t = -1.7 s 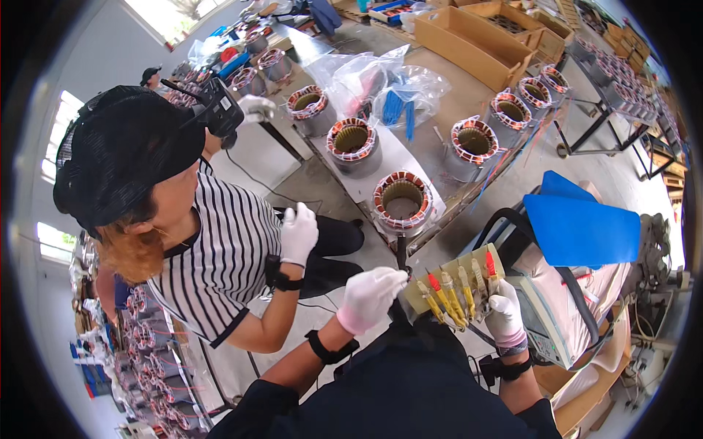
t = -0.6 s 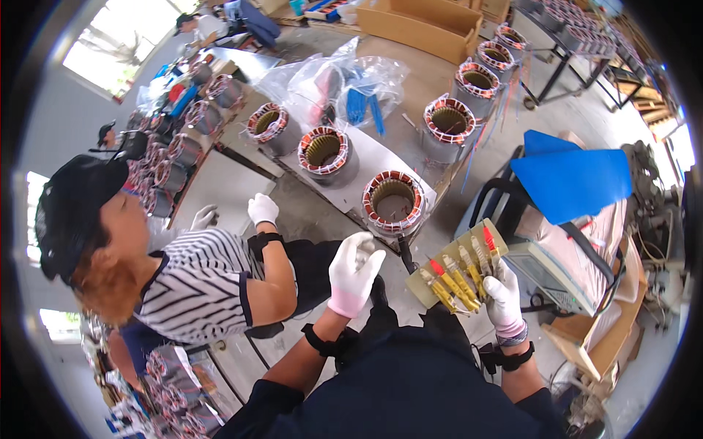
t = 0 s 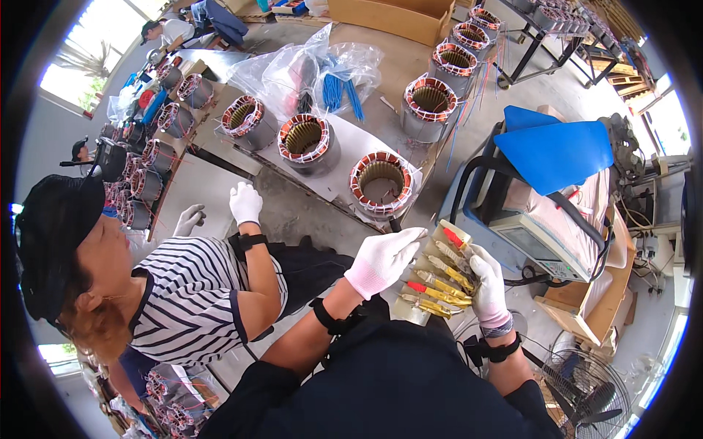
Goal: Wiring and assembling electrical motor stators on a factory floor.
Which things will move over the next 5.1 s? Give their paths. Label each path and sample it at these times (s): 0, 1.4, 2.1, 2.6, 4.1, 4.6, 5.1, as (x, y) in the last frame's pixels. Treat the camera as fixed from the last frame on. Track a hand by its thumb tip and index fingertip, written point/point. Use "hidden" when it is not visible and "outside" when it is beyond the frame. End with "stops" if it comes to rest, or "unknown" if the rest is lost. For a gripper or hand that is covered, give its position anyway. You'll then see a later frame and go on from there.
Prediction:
test board with yellow and red alligator clips: (439, 274) (428, 258) (410, 250) (408, 249) (403, 250) stops
left hand: (411, 244)/(423, 229) (384, 217)/(386, 205) (387, 227)/(392, 221) (386, 228)/(392, 224) (361, 252)/(373, 248) (364, 198)/(374, 209) (365, 232)/(372, 229)
right hand: (472, 259)/(459, 245) (456, 260)/(465, 223) (425, 254)/(446, 217) (424, 254)/(445, 219) (391, 273)/(397, 255) (394, 276)/(400, 256) (388, 275)/(398, 256)

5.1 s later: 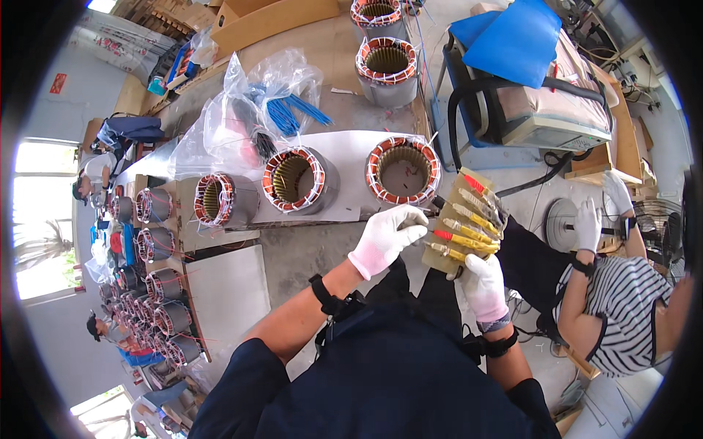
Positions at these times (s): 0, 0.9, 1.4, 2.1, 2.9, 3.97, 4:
test board with yellow and red alligator clips: (465, 223) (452, 229) (450, 230) (449, 231) (447, 233) (454, 233) (454, 234)
left hand: (420, 230)/(423, 222) (423, 264)/(430, 252) (418, 262)/(426, 254) (416, 261)/(423, 255) (414, 263)/(421, 255) (417, 264)/(427, 256) (419, 264)/(430, 255)
right hand: (471, 256)/(463, 230) (499, 250)/(490, 254) (492, 232)/(489, 235) (485, 239)/(480, 237) (484, 241)/(476, 241) (482, 252)/(471, 226) (483, 254)/(471, 225)

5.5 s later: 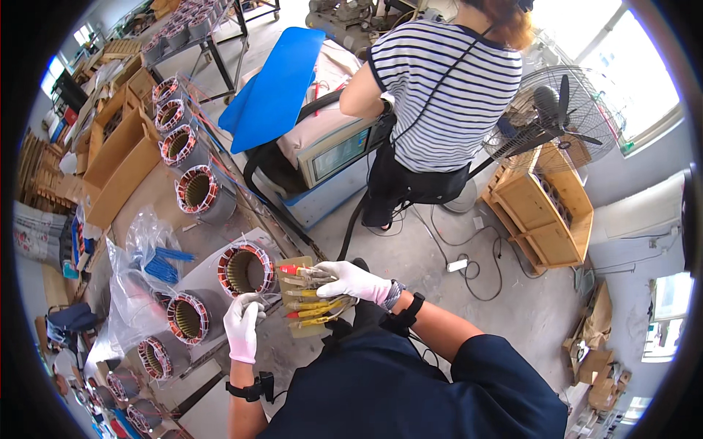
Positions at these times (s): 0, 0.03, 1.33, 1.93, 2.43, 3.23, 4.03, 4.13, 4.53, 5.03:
left hand: (253, 305)/(257, 298) (252, 305)/(256, 298) (211, 292)/(215, 285) (210, 294)/(214, 286) (209, 297)/(212, 289) (208, 295)/(211, 287) (210, 298)/(213, 290) (211, 298)/(215, 290) (214, 300)/(217, 292) (225, 303)/(229, 295)

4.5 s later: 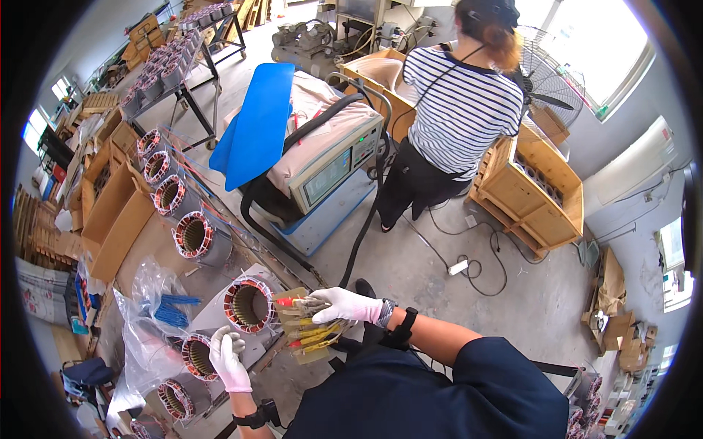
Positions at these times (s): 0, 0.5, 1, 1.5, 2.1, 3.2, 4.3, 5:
test board with yellow and red alligator clips: (304, 324) (311, 321) (305, 325) (312, 319) (311, 304) stops
left hand: (225, 336)/(227, 329) (236, 337)/(239, 329) (245, 346)/(249, 339) (254, 331)/(255, 322) (257, 283)/(263, 280) (243, 283)/(247, 275) (254, 280)/(254, 269) (270, 298)/(258, 273)
right hand: (313, 321)/(304, 306) (322, 316)/(312, 298) (314, 318)/(307, 300) (318, 309)/(310, 296) (316, 283)/(309, 279) (314, 280)/(305, 264) (322, 299)/(304, 270) (320, 301)/(306, 271)

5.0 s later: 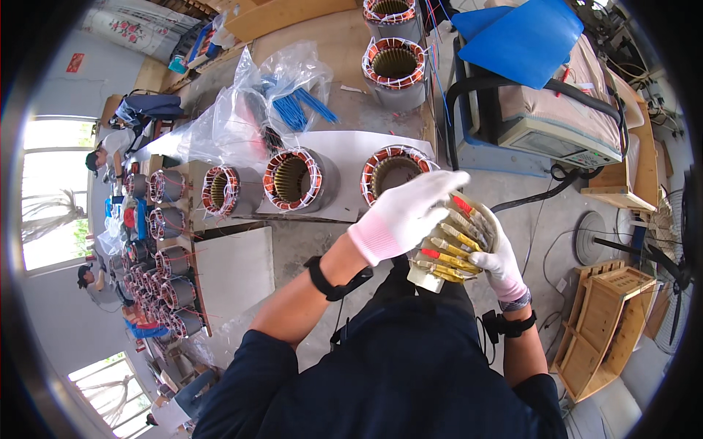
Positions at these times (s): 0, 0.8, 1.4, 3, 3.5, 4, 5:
test board with yellow and red alligator clips: (450, 241) (454, 235) (454, 238) (457, 228) stops
left hand: (440, 209)/(458, 178) (421, 270)/(434, 263) (371, 200)/(382, 202) (417, 211)/(421, 204) (402, 243)/(404, 232) (395, 247)/(388, 246) (416, 278)/(423, 272)
right hand: (473, 257)/(476, 206) (491, 282)/(495, 269) (460, 262)/(454, 234) (464, 247)/(454, 225) (462, 253)/(452, 231) (452, 260)/(451, 229) (448, 260)/(443, 239)

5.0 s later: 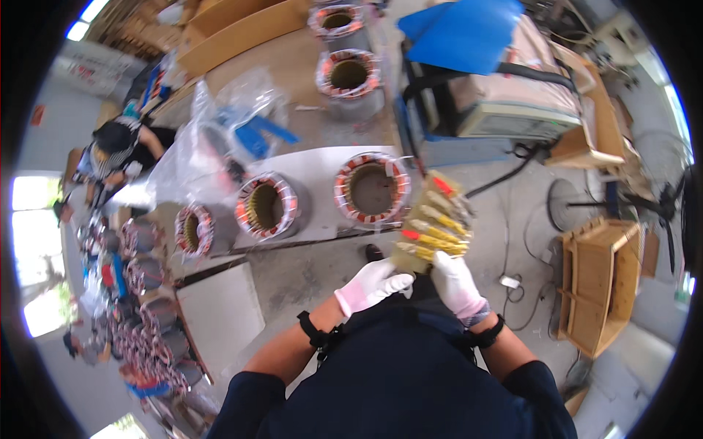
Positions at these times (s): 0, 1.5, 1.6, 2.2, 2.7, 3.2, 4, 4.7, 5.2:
test board with yellow and red alligator clips: (435, 223) (404, 223) (401, 222) (421, 219) (430, 216) (435, 214) stops
left hand: (408, 276)/(412, 270) (397, 264)/(409, 264) (394, 266)/(406, 265) (407, 260)/(417, 255) (415, 257)/(417, 249) (347, 320)/(349, 319) (338, 316)/(341, 317) (344, 312)/(344, 311) (343, 317)/(347, 317)
right hand: (436, 252)/(425, 233) (489, 207)/(487, 199) (479, 228)/(478, 223) (475, 210)/(455, 193) (461, 208)/(437, 200) (463, 205)/(442, 197) (467, 208)/(449, 202) stops

